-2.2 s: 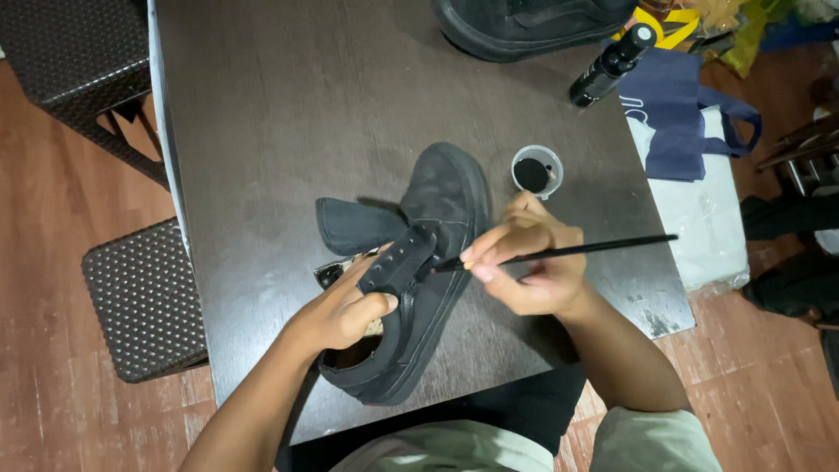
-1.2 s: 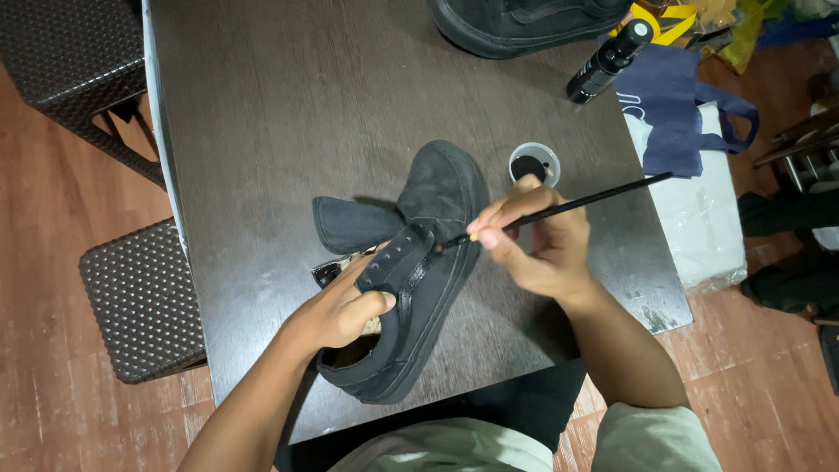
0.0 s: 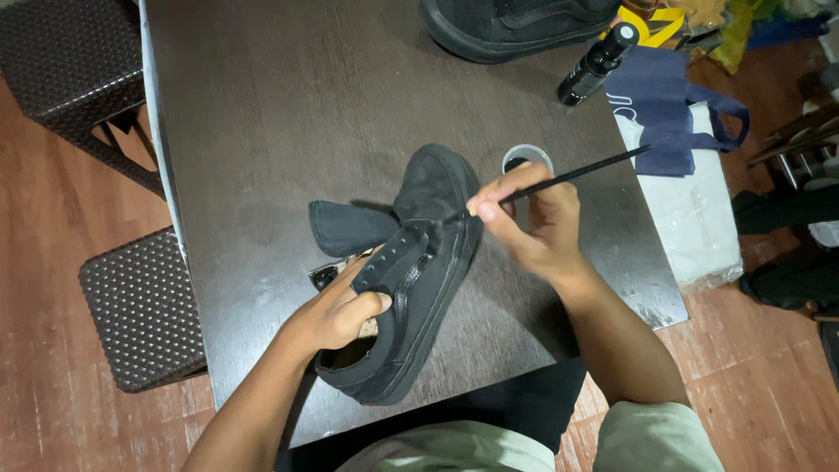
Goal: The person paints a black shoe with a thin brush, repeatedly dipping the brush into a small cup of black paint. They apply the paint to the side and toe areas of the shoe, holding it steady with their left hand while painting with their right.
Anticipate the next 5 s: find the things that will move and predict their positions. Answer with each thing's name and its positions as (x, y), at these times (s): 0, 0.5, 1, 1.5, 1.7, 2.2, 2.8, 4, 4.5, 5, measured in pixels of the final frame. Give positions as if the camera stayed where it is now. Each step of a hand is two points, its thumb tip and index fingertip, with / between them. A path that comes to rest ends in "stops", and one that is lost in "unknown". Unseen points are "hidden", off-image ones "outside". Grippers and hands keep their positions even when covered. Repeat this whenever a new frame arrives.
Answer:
thin black paintbrush: (544, 185) (538, 183) (524, 231) (527, 211) (544, 205) (523, 230) (546, 221) (530, 243) (543, 236) (517, 247)
left hand: (383, 291)/(412, 281) (387, 297)/(408, 283) (393, 297)/(407, 289) (399, 295)/(411, 294) (393, 298)/(404, 295) (394, 294)/(408, 294) (383, 297)/(399, 288) stops
right hand: (475, 201)/(484, 199) (472, 197)/(483, 196) (460, 253)/(469, 247) (465, 237)/(471, 224) (476, 232)/(484, 221) (455, 256)/(464, 250) (467, 246)/(477, 252) (457, 254)/(465, 258) (467, 247)/(476, 251) (447, 258)/(455, 262)

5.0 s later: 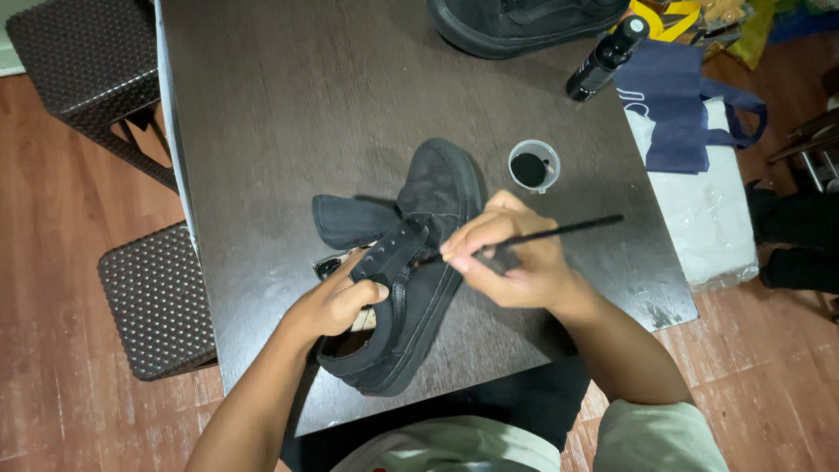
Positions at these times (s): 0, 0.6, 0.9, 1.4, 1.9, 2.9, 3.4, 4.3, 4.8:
thin black paintbrush: (516, 240) (510, 238) (510, 240) (509, 243) (507, 242) (524, 216) (543, 189) (534, 214) (540, 234)
right hand: (447, 251)/(454, 255) (441, 252)/(452, 255) (443, 247)/(453, 251) (438, 258)/(448, 259) (435, 261)/(445, 260) (453, 235)/(462, 234) (475, 201)/(480, 197) (464, 232)/(474, 235) (464, 252)/(475, 258)

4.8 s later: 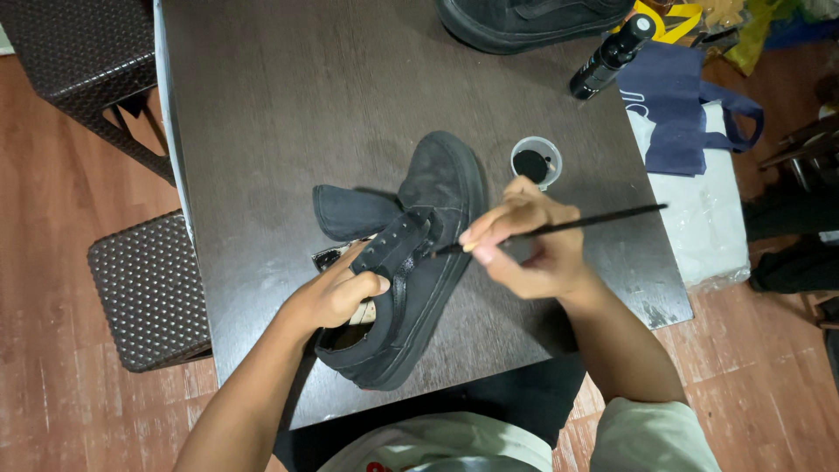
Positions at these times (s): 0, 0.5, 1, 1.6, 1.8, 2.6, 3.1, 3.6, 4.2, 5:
thin black paintbrush: (545, 231) (538, 239) (540, 239) (534, 200) (538, 185) (536, 222) (541, 228) (547, 214) (523, 231) (497, 291)
right hand: (468, 247)/(479, 254) (462, 244)/(468, 250) (463, 253)/(472, 255) (465, 218)/(473, 219) (473, 198)/(481, 199) (457, 238)/(467, 239) (459, 244)/(472, 245) (469, 220)/(479, 223) (450, 252)/(462, 252) (428, 312)/(432, 317)

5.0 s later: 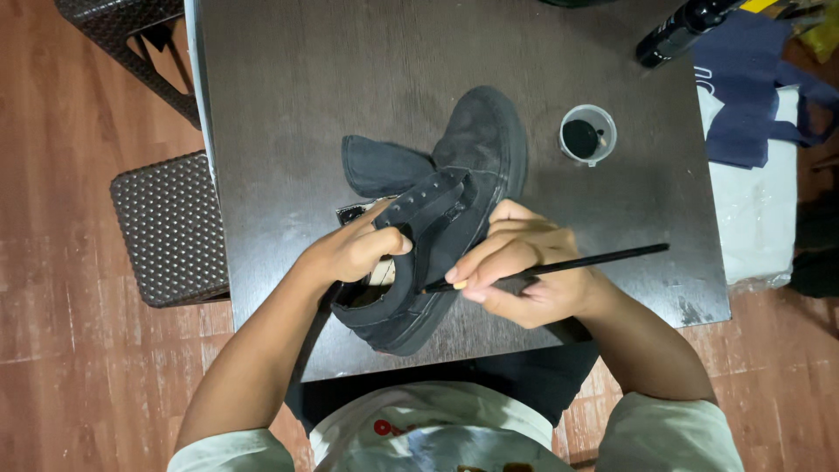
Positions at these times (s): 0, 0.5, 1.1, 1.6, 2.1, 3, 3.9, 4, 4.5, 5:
black sneaker: (434, 224) (427, 224) (354, 144) (344, 144) (375, 213) (387, 221) (398, 211) (405, 220) (445, 233) (440, 226)
thin black paintbrush: (543, 269) (695, 174) (767, 124) (785, 108) (780, 125) (749, 141) (699, 139) (709, 140) (765, 224) (667, 218)
left hand: (408, 247)/(414, 245) (403, 242)/(406, 244) (282, 178)/(340, 130) (213, 217)/(312, 141) (347, 267)/(373, 212) (350, 231)/(366, 202) (322, 271)/(360, 216) (312, 278)/(354, 231) (418, 258)/(445, 247) (457, 215)/(449, 211)
right hand: (464, 284)/(467, 289) (590, 157)/(610, 165) (697, 91)/(704, 98) (731, 74)/(735, 88) (718, 108)/(747, 118) (690, 129)/(716, 133) (641, 138)/(652, 133) (651, 140)/(662, 134) (688, 214)/(716, 222) (614, 217)/(639, 218)

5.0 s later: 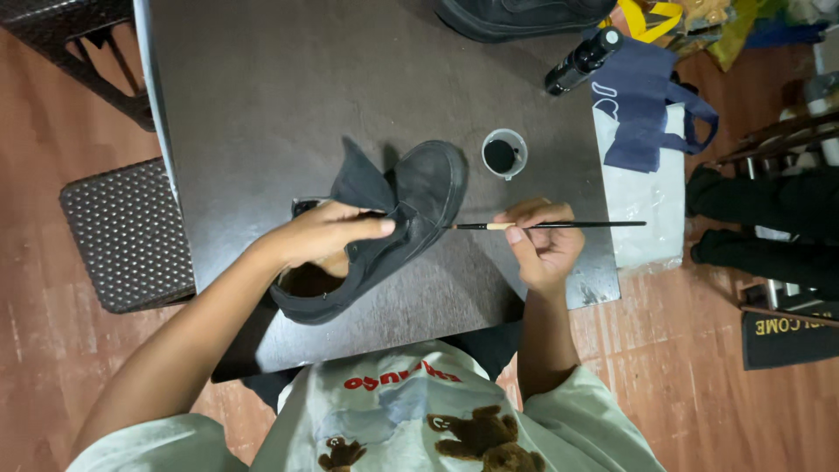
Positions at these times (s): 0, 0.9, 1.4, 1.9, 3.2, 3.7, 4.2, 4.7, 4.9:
thin black paintbrush: (545, 226) (517, 227) (502, 231) (498, 232) (511, 216) (495, 228) (503, 223) (509, 220) (498, 226)
left hand: (392, 225)/(389, 219) (385, 236)/(385, 238) (386, 231)/(386, 236) (384, 231)/(386, 235) (387, 231)/(390, 235) (389, 231)/(388, 238) (386, 230)/(386, 239) (387, 231)/(391, 236) (381, 224)/(386, 225)
right hand: (509, 225)/(528, 225) (476, 233)/(486, 232) (462, 236)/(472, 233) (457, 235)/(467, 234) (468, 217)/(475, 219) (454, 233)/(464, 232) (463, 224)/(472, 226) (471, 223)/(478, 224) (456, 227)/(464, 229)

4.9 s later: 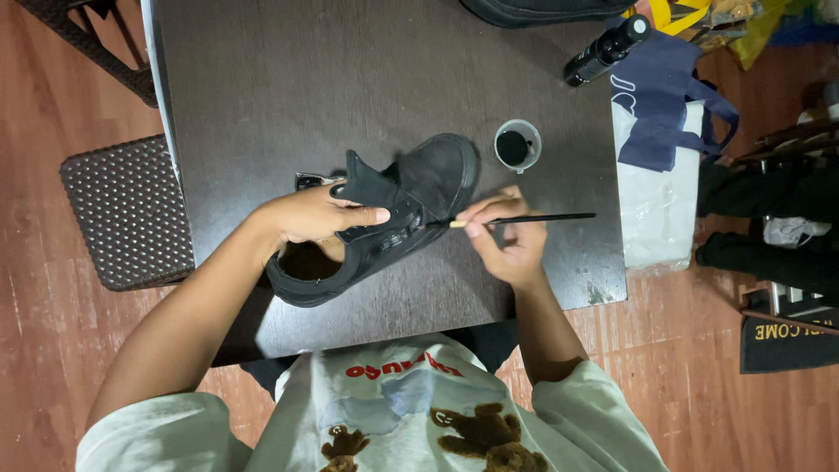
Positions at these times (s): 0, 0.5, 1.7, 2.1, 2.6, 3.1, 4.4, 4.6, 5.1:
thin black paintbrush: (510, 220) (511, 231) (513, 214) (506, 230) (489, 271) (488, 263) (503, 219) (513, 234) (509, 220)
left hand: (387, 212)/(392, 214) (382, 212)/(392, 209) (394, 227)/(399, 229) (392, 225)/(397, 229) (393, 230)/(387, 235) (386, 245)/(380, 248) (396, 236)/(401, 241) (394, 226)/(400, 228) (391, 215)/(393, 220)
right hand: (465, 219)/(474, 222) (464, 229)/(475, 230) (467, 214)/(474, 214) (457, 226)/(462, 230) (450, 253)/(450, 258) (448, 247)/(450, 249) (461, 220)/(468, 221) (464, 237)/(470, 235) (464, 221)/(471, 222)

